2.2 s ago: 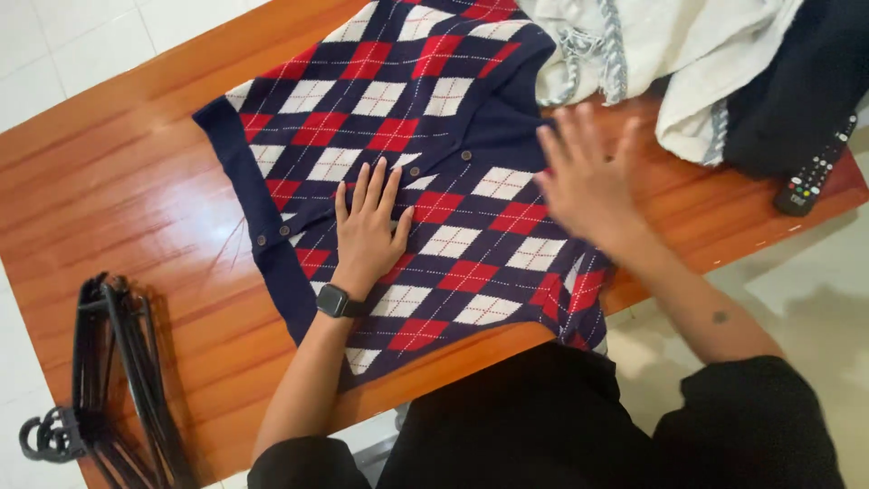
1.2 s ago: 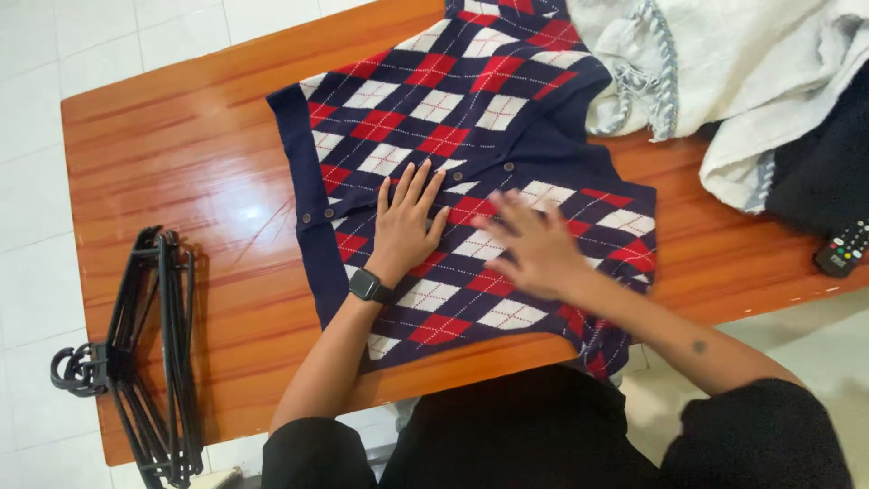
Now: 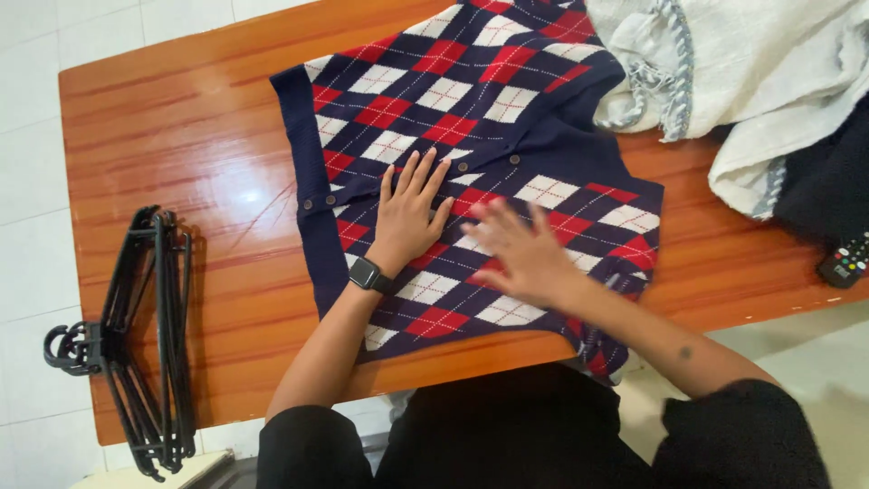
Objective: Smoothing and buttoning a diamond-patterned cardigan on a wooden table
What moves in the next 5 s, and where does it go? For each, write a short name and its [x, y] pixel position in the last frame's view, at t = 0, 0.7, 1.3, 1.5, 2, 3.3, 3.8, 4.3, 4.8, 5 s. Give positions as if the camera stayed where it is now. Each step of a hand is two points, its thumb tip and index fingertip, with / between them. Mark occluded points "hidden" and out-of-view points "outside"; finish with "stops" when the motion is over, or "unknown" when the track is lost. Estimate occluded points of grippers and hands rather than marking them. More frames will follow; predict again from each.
left hand: [451, 199]/[450, 159] [450, 197]/[448, 159] [451, 199]/[448, 160] [450, 195]/[447, 158] [446, 199]/[443, 162] [443, 200]/[438, 162] [442, 201]/[438, 162] [440, 200]/[437, 162] [462, 219]/[443, 172] [452, 232]/[433, 184]
right hand: [479, 271]/[467, 223] [513, 236]/[508, 190] [475, 265]/[473, 210] [569, 191]/[593, 147] [509, 227]/[509, 177] [538, 196]/[553, 152] [495, 238]/[488, 190] [472, 267]/[459, 222] [460, 215]/[446, 175] [455, 232]/[443, 181]

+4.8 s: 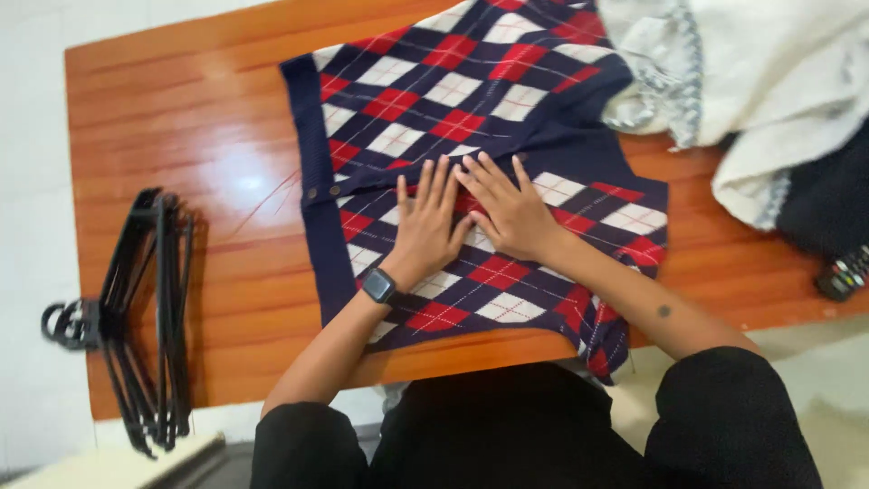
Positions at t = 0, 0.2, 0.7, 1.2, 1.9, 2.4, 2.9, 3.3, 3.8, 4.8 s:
left hand: [472, 217]/[457, 169] [462, 229]/[446, 180] [378, 230]/[348, 204] [398, 257]/[371, 217] [435, 254]/[412, 213] [504, 260]/[489, 206] [365, 245]/[317, 216] [463, 267]/[444, 220] [468, 263]/[452, 218] [420, 257]/[389, 219]

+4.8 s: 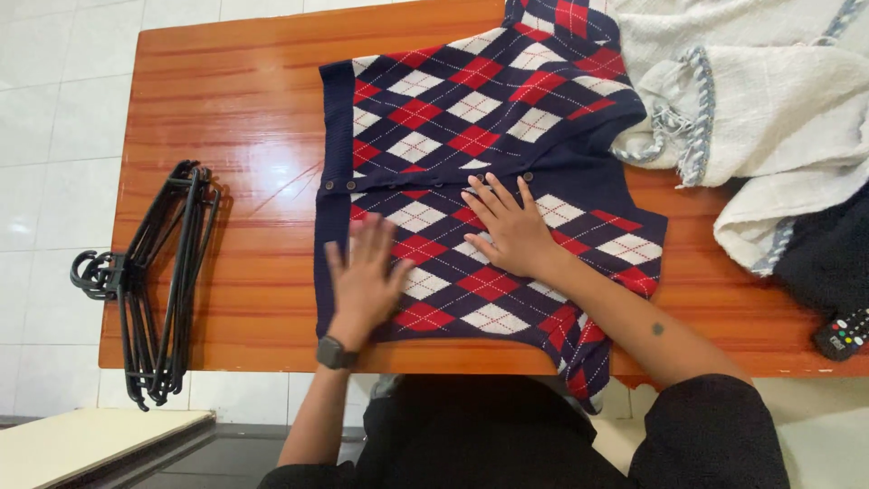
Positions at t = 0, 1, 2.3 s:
left hand: [412, 260]/[388, 221] [413, 240]/[376, 198] [337, 239]/[301, 215]

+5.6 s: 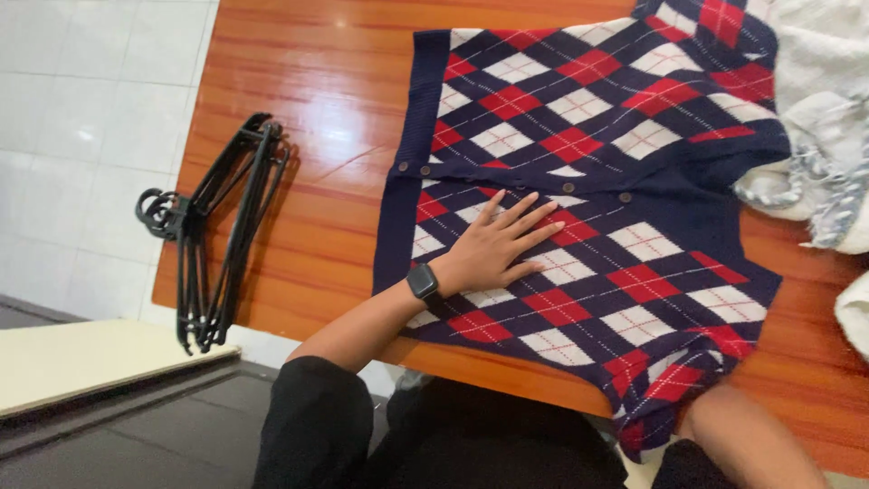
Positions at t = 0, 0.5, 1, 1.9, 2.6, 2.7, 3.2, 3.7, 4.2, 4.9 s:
left hand: [544, 268]/[563, 224] [531, 274]/[534, 226] [496, 248]/[489, 196] [475, 252]/[464, 205] [429, 211]/[394, 182] [442, 198]/[413, 167] [559, 210]/[581, 177] [555, 207]/[577, 174] [554, 208]/[578, 174] [551, 203]/[577, 181]

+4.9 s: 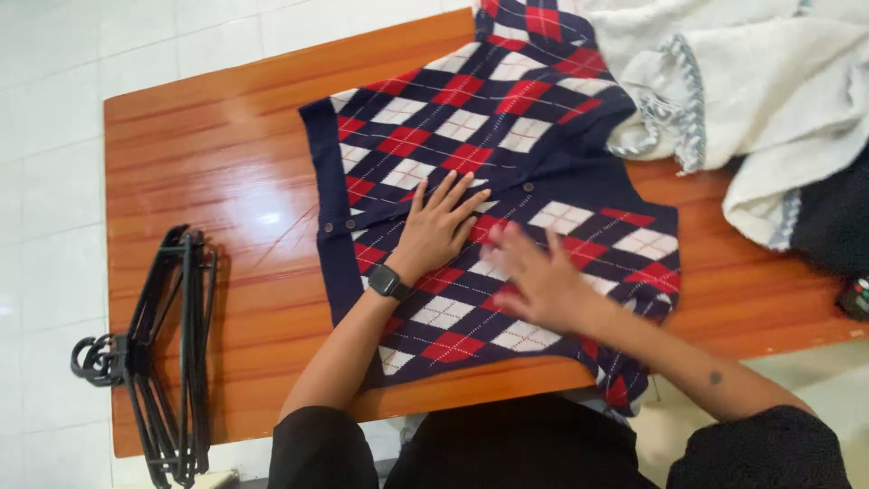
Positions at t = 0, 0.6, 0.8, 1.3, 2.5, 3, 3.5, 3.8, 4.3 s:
left hand: [475, 220]/[489, 194] [452, 196]/[450, 196] [459, 197]/[454, 197] [476, 192]/[477, 188] [478, 190]/[473, 189] [481, 197]/[477, 196] [483, 193]/[474, 196] [474, 195]/[462, 197] [501, 215]/[483, 187]
right hand: [501, 292]/[492, 245] [497, 305]/[488, 256] [515, 292]/[503, 245] [495, 237]/[497, 216] [478, 206]/[492, 197] [481, 208]/[489, 199] [482, 213]/[482, 208] [479, 212]/[481, 209] [590, 226]/[614, 181]

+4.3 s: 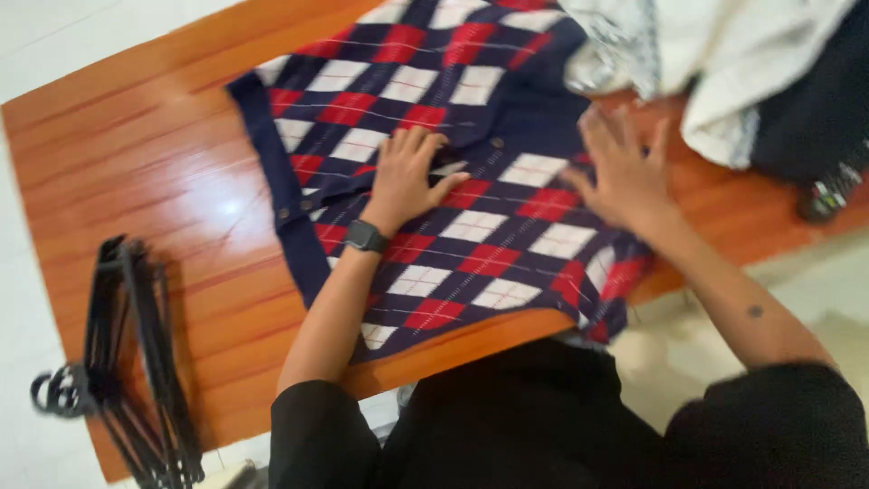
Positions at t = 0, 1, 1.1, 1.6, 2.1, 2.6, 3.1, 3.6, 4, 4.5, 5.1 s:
left hand: [468, 175]/[445, 147] [450, 177]/[440, 151] [451, 177]/[442, 151] [450, 176]/[442, 152] [455, 171]/[446, 148] [452, 171]/[443, 150] [449, 169]/[440, 153] [461, 182]/[450, 145] [500, 254]/[487, 207] [402, 231]/[391, 204] [353, 233]/[344, 219]
right hand: [563, 172]/[583, 119] [506, 242]/[500, 187] [528, 211]/[532, 154] [483, 280]/[472, 229] [476, 274]/[466, 221] [484, 245]/[490, 188] [560, 157]/[594, 100] [558, 150]/[570, 101] [459, 226]/[441, 171] [457, 208]/[440, 166] [455, 205]/[441, 163]

